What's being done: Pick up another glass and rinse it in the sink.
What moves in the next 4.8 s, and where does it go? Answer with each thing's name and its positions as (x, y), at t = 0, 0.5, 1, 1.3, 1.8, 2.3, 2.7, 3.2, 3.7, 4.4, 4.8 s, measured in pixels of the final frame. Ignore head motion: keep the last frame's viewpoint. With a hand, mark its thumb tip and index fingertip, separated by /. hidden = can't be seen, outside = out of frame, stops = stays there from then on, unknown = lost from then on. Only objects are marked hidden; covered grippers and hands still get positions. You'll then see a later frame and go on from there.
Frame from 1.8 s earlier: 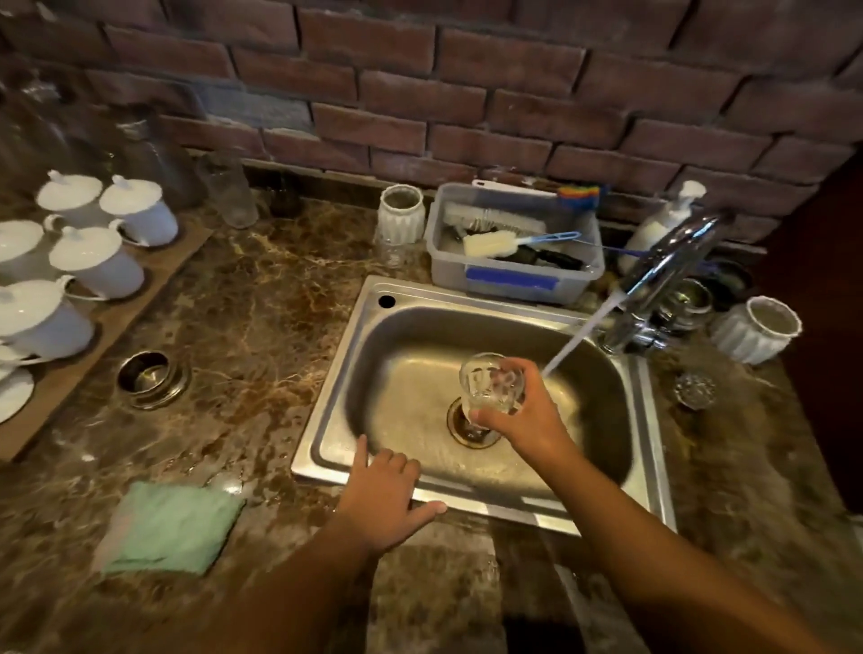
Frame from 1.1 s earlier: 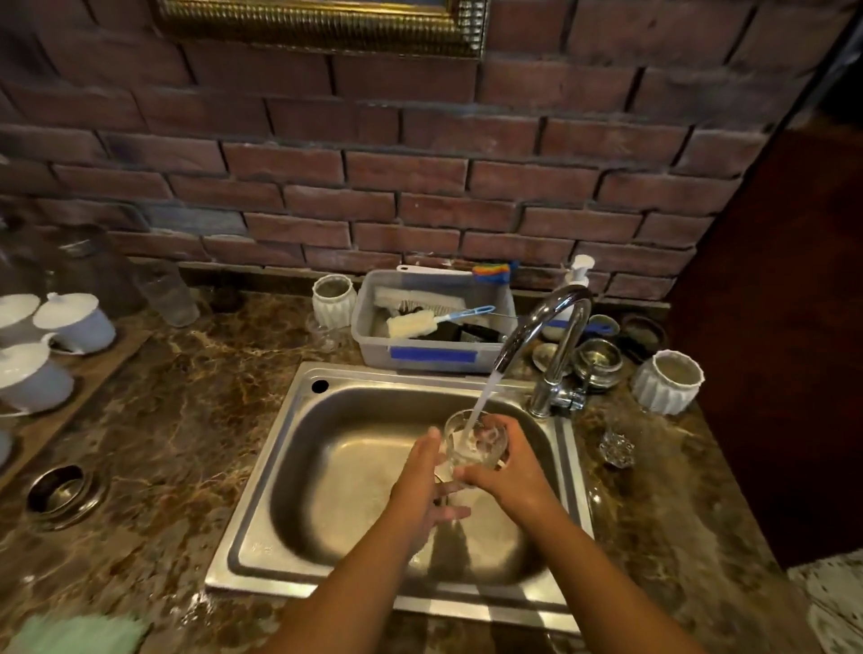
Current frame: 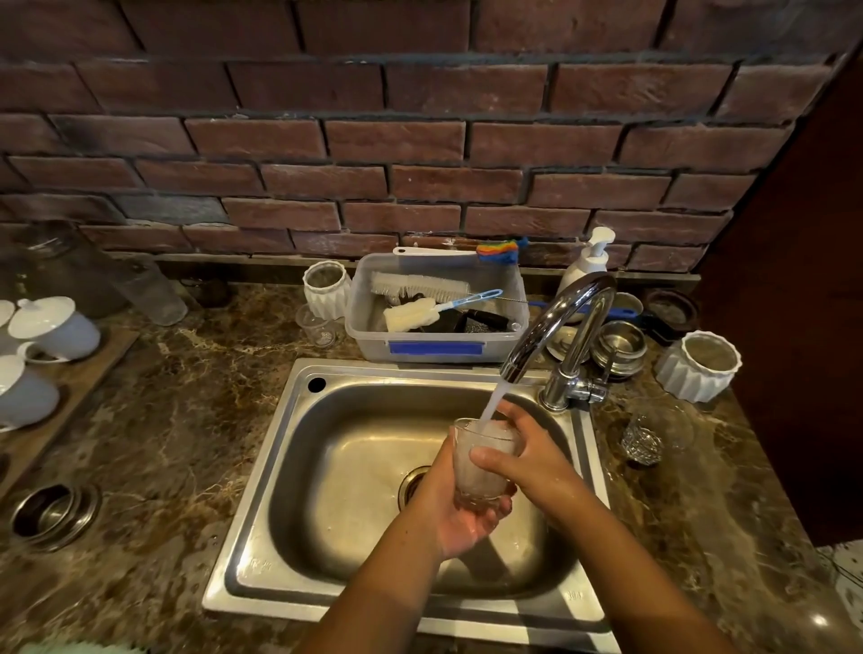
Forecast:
clear drinking glass: (484, 461) (476, 445) (472, 429) (468, 430) (473, 439) (471, 416) (474, 430) (474, 430) (473, 431) (461, 428) (466, 436)
left hand: (463, 428)/(510, 468) (459, 408)/(483, 445) (445, 399)/(466, 410) (463, 408)/(476, 431) (452, 410)/(466, 413) (446, 395)/(466, 413) (455, 403)/(471, 417) (443, 408)/(463, 414) (452, 409)/(472, 425) (446, 411)/(466, 423) (432, 403)/(445, 412)
right hand: (468, 451)/(492, 398) (473, 469)/(467, 459) (457, 451)/(438, 444) (471, 464)/(456, 460) (452, 453)/(444, 446) (453, 441)/(445, 443) (469, 419)/(451, 437) (466, 416)/(454, 430) (448, 451)/(441, 462) (440, 454)/(431, 458) (452, 430)/(435, 431)

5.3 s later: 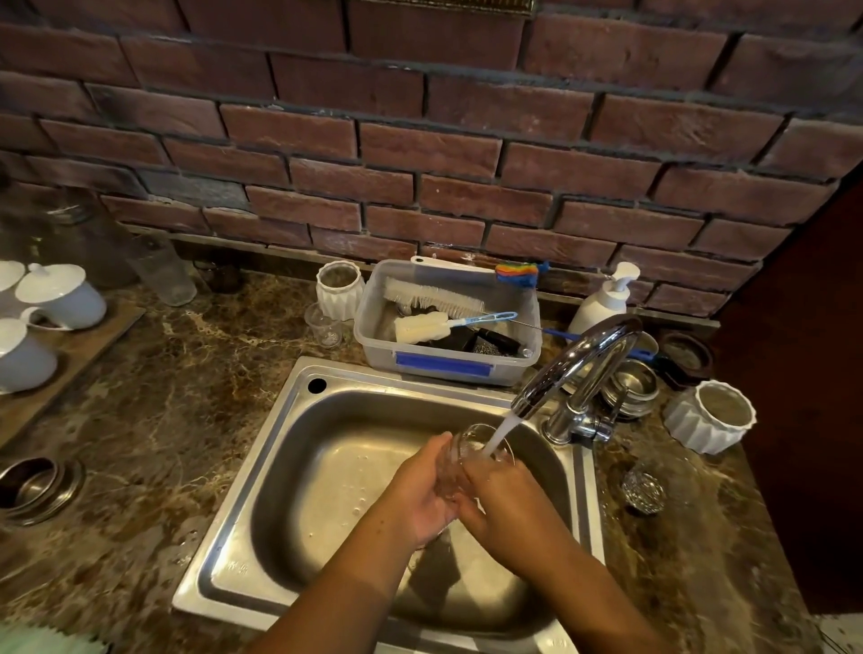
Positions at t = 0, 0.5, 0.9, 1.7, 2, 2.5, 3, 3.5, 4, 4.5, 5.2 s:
clear drinking glass: (473, 457) (474, 466) (464, 452) (470, 457) (476, 478) (465, 456) (479, 476) (464, 486) (469, 448) (478, 482) (472, 465)
left hand: (457, 437)/(479, 452) (455, 422)/(460, 430) (459, 433)/(479, 453) (470, 444)/(481, 458) (454, 433)/(467, 447) (452, 440)/(470, 454) (459, 431)/(466, 444) (474, 432)/(508, 477) (459, 416)/(498, 447) (467, 427)/(500, 468) (465, 426)/(503, 450)
right hand: (447, 484)/(436, 467) (468, 454)/(448, 454) (441, 489)/(428, 473) (445, 496)/(436, 484) (466, 462)/(454, 461) (446, 483)/(435, 489) (477, 450)/(460, 452) (461, 460)/(468, 488) (458, 428)/(474, 411) (483, 428)/(469, 436) (450, 433)/(467, 424)

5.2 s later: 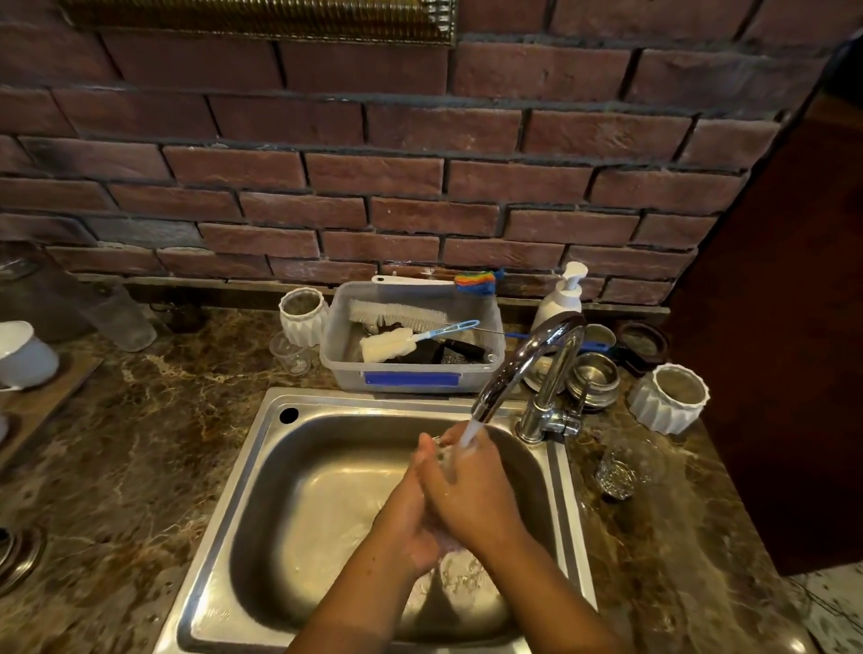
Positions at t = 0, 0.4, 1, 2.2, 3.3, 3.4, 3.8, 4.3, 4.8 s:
clear drinking glass: (445, 475) (448, 483) (462, 491) (461, 494) (463, 491) (459, 488) (457, 486) (457, 484) (450, 503)
left hand: (436, 437)/(475, 456) (433, 442)/(465, 467) (454, 435)/(480, 467) (441, 439)/(468, 464) (451, 437)/(484, 482) (458, 427)/(472, 461) (442, 439)/(488, 470) (435, 446)/(488, 478) (444, 445)/(481, 481)
right hand: (419, 445)/(437, 435) (441, 430)/(437, 440) (453, 419)/(449, 441) (449, 426)/(451, 453) (457, 409)/(458, 444) (458, 409)/(457, 440) (458, 411)/(463, 453) (450, 396)/(461, 416) (443, 433)/(447, 461)

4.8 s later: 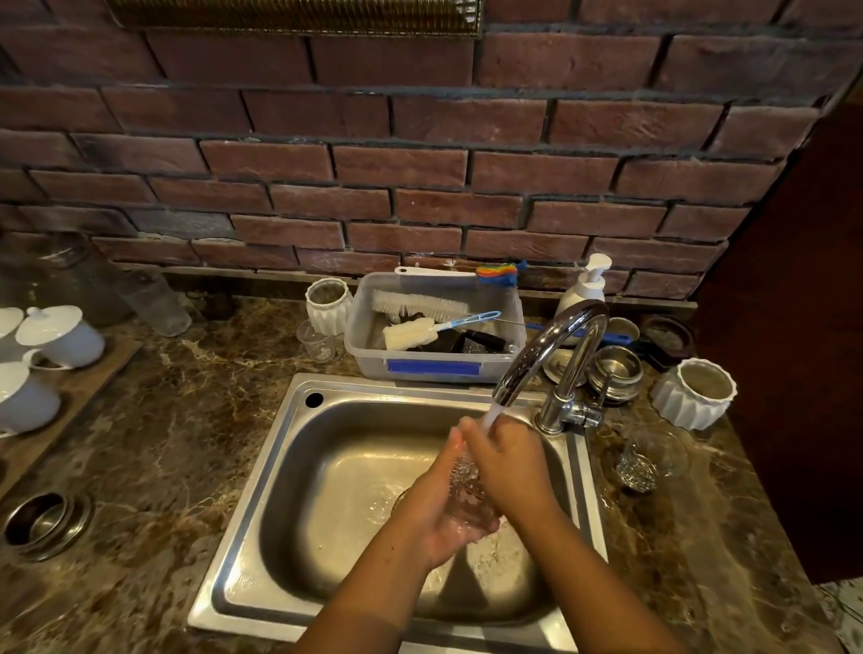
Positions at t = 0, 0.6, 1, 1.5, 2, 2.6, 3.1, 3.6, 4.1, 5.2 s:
clear drinking glass: (468, 485) (473, 472) (461, 460) (476, 506) (473, 497) (487, 511) (482, 467) (480, 469) (483, 464) (460, 573)
left hand: (463, 429)/(499, 465) (456, 434)/(497, 467) (448, 423)/(487, 449) (467, 459)/(482, 476) (478, 458)/(481, 452) (495, 479)/(488, 476) (443, 448)/(465, 441) (441, 429)/(471, 421) (437, 421)/(472, 413) (442, 504)/(466, 529)
right hand: (462, 417)/(465, 444) (463, 391)/(471, 405) (460, 410)/(463, 418) (481, 464)/(455, 501) (472, 461)/(446, 481) (493, 474)/(465, 496) (455, 491)/(481, 441) (454, 499)/(481, 435) (456, 499)/(483, 435) (450, 525)/(436, 566)

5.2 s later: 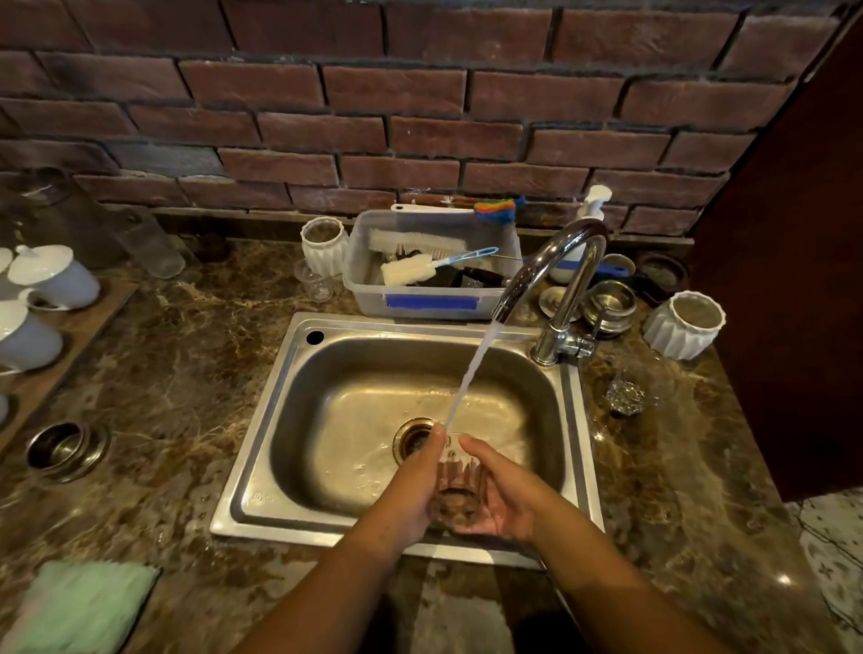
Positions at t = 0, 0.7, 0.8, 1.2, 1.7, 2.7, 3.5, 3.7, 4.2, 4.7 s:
clear drinking glass: (460, 484) (455, 469) (457, 466) (479, 491) (612, 459) (647, 453) (662, 458) stops
left hand: (443, 423)/(465, 448) (415, 421)/(470, 446) (420, 419)/(468, 445) (468, 438)/(493, 474) (507, 560)/(484, 507) (507, 576)/(481, 520) (500, 586)/(474, 531) (499, 591)/(473, 530) (498, 586)/(471, 531) (500, 593)/(476, 534)
right hand: (451, 438)/(438, 478) (434, 453)/(450, 417) (433, 454)/(444, 420) (494, 501)/(464, 450) (608, 498)/(595, 421) (644, 484)/(637, 414) (580, 321)/(608, 323) (577, 324)/(603, 325) (574, 327)/(601, 321) (574, 327)/(599, 317)

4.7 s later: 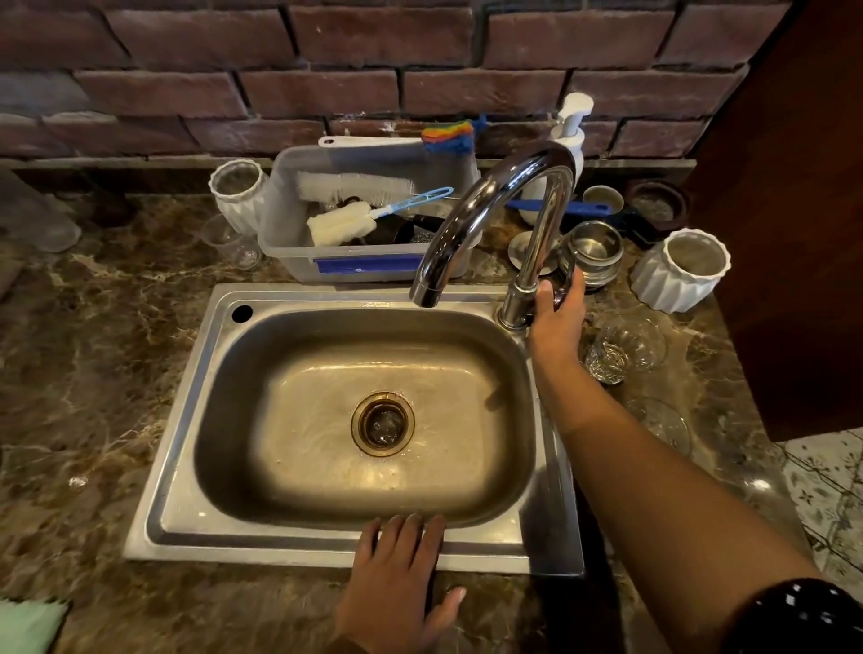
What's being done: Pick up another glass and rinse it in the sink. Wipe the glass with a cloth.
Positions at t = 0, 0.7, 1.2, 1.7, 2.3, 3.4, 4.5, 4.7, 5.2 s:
clear drinking glass: (657, 432) (657, 432) (657, 432) (657, 432) (657, 432) (657, 432) (647, 442) (646, 444) (705, 485)
green cleaning cloth: (28, 627) (28, 627) (84, 606) (77, 613) (37, 583) (580, 617) (725, 568) (718, 552) (757, 523)
left hand: (459, 597)/(435, 530) (368, 595)/(371, 559) outside outside outside outside/(615, 624) (645, 468)/(688, 424) (639, 467)/(683, 425) (729, 528)/(764, 446)
right hand: (546, 284)/(578, 269) (354, 508)/(345, 514) (29, 644)/(49, 624) (2, 643)/(37, 611) outside outside/(576, 625) (802, 601)/(749, 566) (790, 580)/(753, 538) (834, 570)/(783, 504)

